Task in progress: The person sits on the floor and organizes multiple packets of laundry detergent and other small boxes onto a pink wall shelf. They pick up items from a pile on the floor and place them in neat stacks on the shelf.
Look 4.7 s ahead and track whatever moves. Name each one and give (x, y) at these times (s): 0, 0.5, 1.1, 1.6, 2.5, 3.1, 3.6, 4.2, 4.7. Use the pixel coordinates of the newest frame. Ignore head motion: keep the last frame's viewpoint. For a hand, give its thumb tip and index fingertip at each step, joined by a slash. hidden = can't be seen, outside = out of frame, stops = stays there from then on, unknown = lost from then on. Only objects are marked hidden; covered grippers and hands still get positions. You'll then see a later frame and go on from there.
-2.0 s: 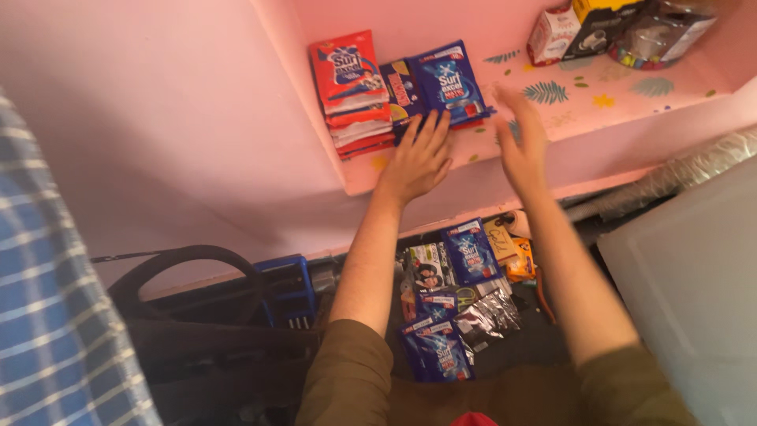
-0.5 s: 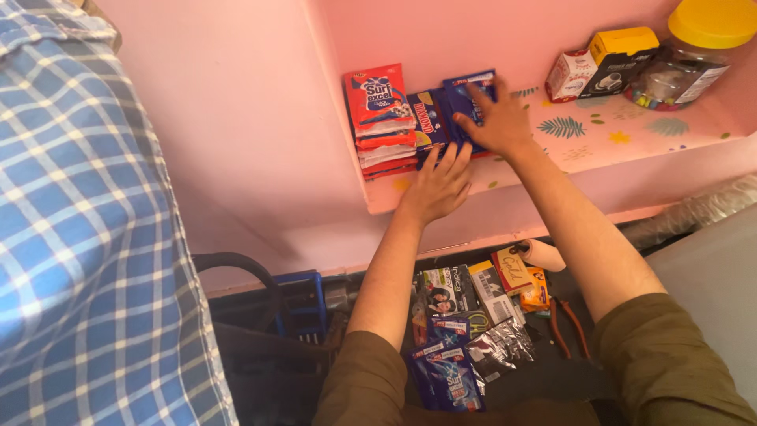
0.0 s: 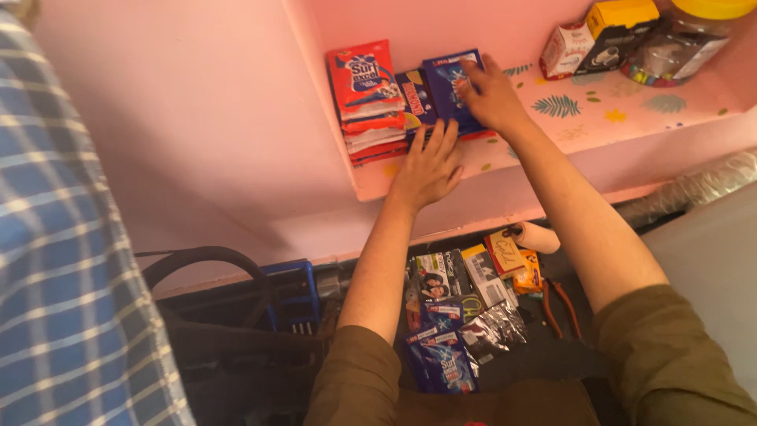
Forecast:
orange Santoor soap bar: (529, 270) (529, 270) (564, 260) (432, 93) (414, 80) stops
cream and red Gold soap box: (505, 252) (505, 252) (505, 252) (505, 252) (505, 252) (513, 250) (562, 190) (519, 78) (536, 90)
right hand: (457, 82)/(459, 55) (539, 247)/(551, 236) (556, 260)/(573, 249) (424, 120)/(440, 78) (528, 176)/(527, 171) (502, 270)/(525, 243) (573, 210)/(579, 187) (520, 103)/(513, 84) (547, 152)/(559, 119)

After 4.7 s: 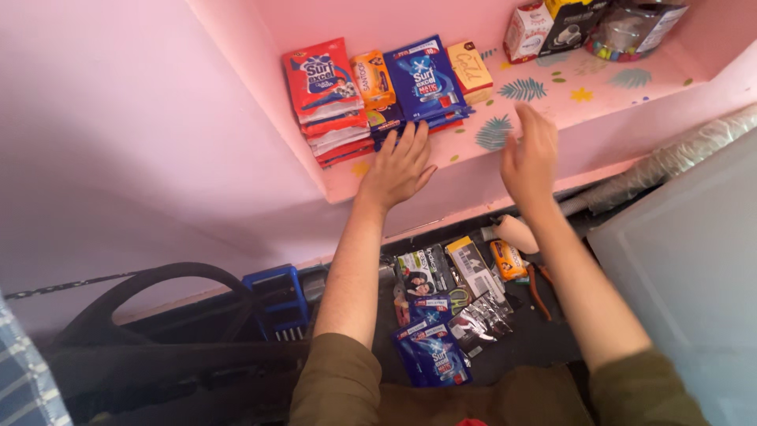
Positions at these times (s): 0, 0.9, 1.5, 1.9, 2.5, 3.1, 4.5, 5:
orange Santoor soap bar: (507, 259) (515, 231) (468, 62) (464, 49) (457, 52) stops
peach bottle with black cap: (517, 234) (517, 234) (517, 234) (517, 234) (488, 244) (543, 209) (475, 27) (475, 27)
right hand: (513, 140)/(522, 107) (531, 238)/(523, 222) (472, 93)/(479, 57) (484, 70)/(472, 40) (495, 247)/(494, 231) (528, 221)/(557, 209) (396, 305)/(399, 300) (365, 324)/(363, 309)

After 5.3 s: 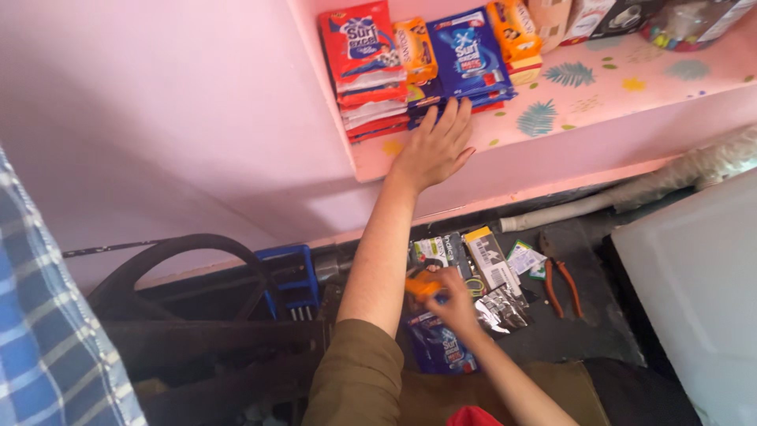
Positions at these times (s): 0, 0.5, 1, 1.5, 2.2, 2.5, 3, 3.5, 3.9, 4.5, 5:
orange Santoor soap bar: (423, 288) (562, 104) (524, 8) (538, 3) (542, 45) (547, 122) (567, 11) (524, 17) (518, 3) (526, 2) (526, 2)
left hand: (473, 148)/(466, 116) (475, 150)/(464, 116) (475, 149)/(465, 115) (474, 148)/(465, 114) (474, 148)/(474, 116) (469, 148)/(485, 120) (473, 149)/(477, 110) (472, 148)/(472, 108) (473, 148)/(472, 110) (474, 150)/(468, 124) (477, 150)/(468, 124)
right hand: (427, 295)/(428, 276) (548, 149)/(589, 123) (522, 45)/(536, 25) (533, 16)/(558, 0) (549, 56)/(586, 28) (584, 94)/(531, 91) (556, 10)/outside (513, 37)/(529, 9) (518, 34)/outside (418, 89)/(396, 32) (431, 95)/(402, 34)

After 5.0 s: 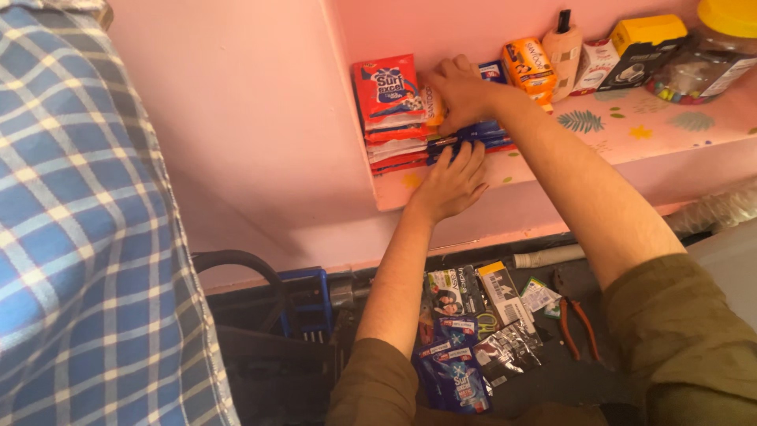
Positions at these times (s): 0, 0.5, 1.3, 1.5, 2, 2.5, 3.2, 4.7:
orange Santoor soap bar: (433, 104) (446, 93) (470, 98) (447, 102) (436, 88) stops
blue Surf Excel detergent packet: (458, 381) (458, 381) (458, 381) (458, 381) (458, 381) (458, 381) (458, 381) (510, 343)
left hand: (487, 184)/(479, 159) (486, 180)/(479, 154) (489, 179)/(480, 154) (488, 179)/(481, 152) (486, 178)/(481, 148) (482, 181)/(475, 153) (489, 237)/(458, 222) (474, 303)/(474, 300)
right hand: (444, 132)/(419, 78) (438, 134)/(433, 75) (479, 115)/(496, 78) (450, 121)/(462, 92) (453, 108)/(453, 84) (580, 342)/(574, 337) (551, 324)/(547, 319) (518, 386)/(544, 327)

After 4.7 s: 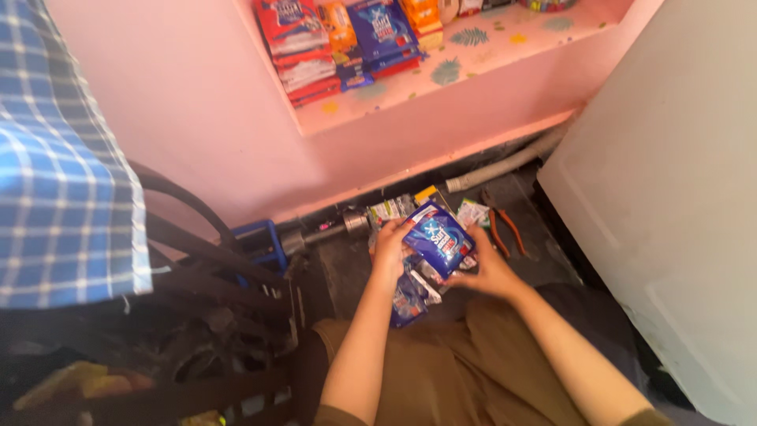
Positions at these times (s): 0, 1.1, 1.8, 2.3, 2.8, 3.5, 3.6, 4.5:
blue Surf Excel detergent packet: (439, 240) (399, 23) (385, 21) (378, 33) (383, 26) stops
blue Surf Excel detergent packet: (407, 298) (407, 298) (407, 298) (407, 298) (398, 286) (408, 221) (411, 205) (403, 79)
left hand: (411, 220)/(411, 219) (375, 181)/(349, 147) (387, 187)/(369, 160) (386, 188)/(373, 166) (393, 197)/(381, 176) (390, 187)/(374, 173) (399, 197)/(393, 195) (386, 187)/(362, 149)
right hand: (453, 279)/(467, 225) (428, 52)/(408, 24) (377, 36)/(375, 7) (370, 23)/(369, 5) (417, 263)/(415, 255) (423, 222)/(425, 214) (432, 204)/(436, 199) (444, 112)/(424, 89)

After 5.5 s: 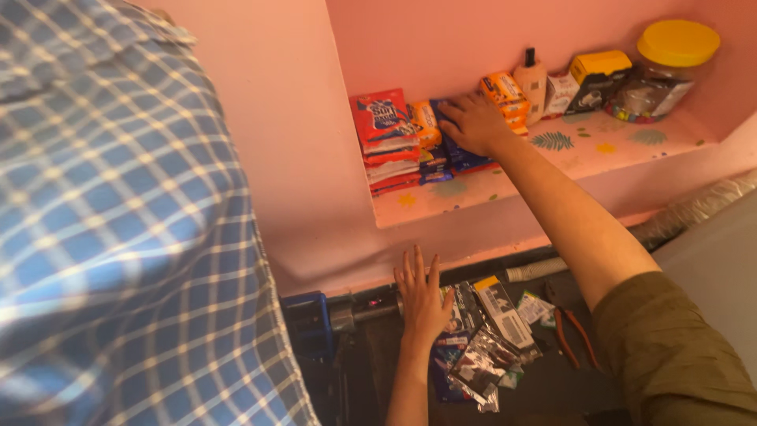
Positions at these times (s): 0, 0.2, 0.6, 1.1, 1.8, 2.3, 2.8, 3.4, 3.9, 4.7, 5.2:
blue Surf Excel detergent packet: (447, 368) (447, 368) (447, 368) (447, 368) (448, 377) (441, 386) (480, 309) (470, 282) (454, 128) (450, 129) (458, 121)
silver foil packet: (483, 362) (483, 362) (472, 356) (517, 355) (507, 373) stops
left hand: (454, 291)/(436, 255) (455, 293)/(438, 259) (457, 299)/(442, 267) (457, 301)/(444, 271) (460, 307)/(447, 276) (462, 308)/(449, 278) (444, 286)/(443, 273) (444, 284)/(463, 284) (432, 286)/(425, 272) (435, 285)/(432, 273) (439, 283)/(436, 272)
right hand: (441, 124)/(440, 103) (483, 164)/(486, 145) (480, 356)/(477, 349) (463, 366)/(475, 340) (450, 368)/(456, 351) (444, 382)/(449, 358) (501, 310)/(509, 310) (492, 312)/(478, 287) (479, 155)/(462, 128) (436, 121)/(433, 99) (544, 345)/(542, 325)

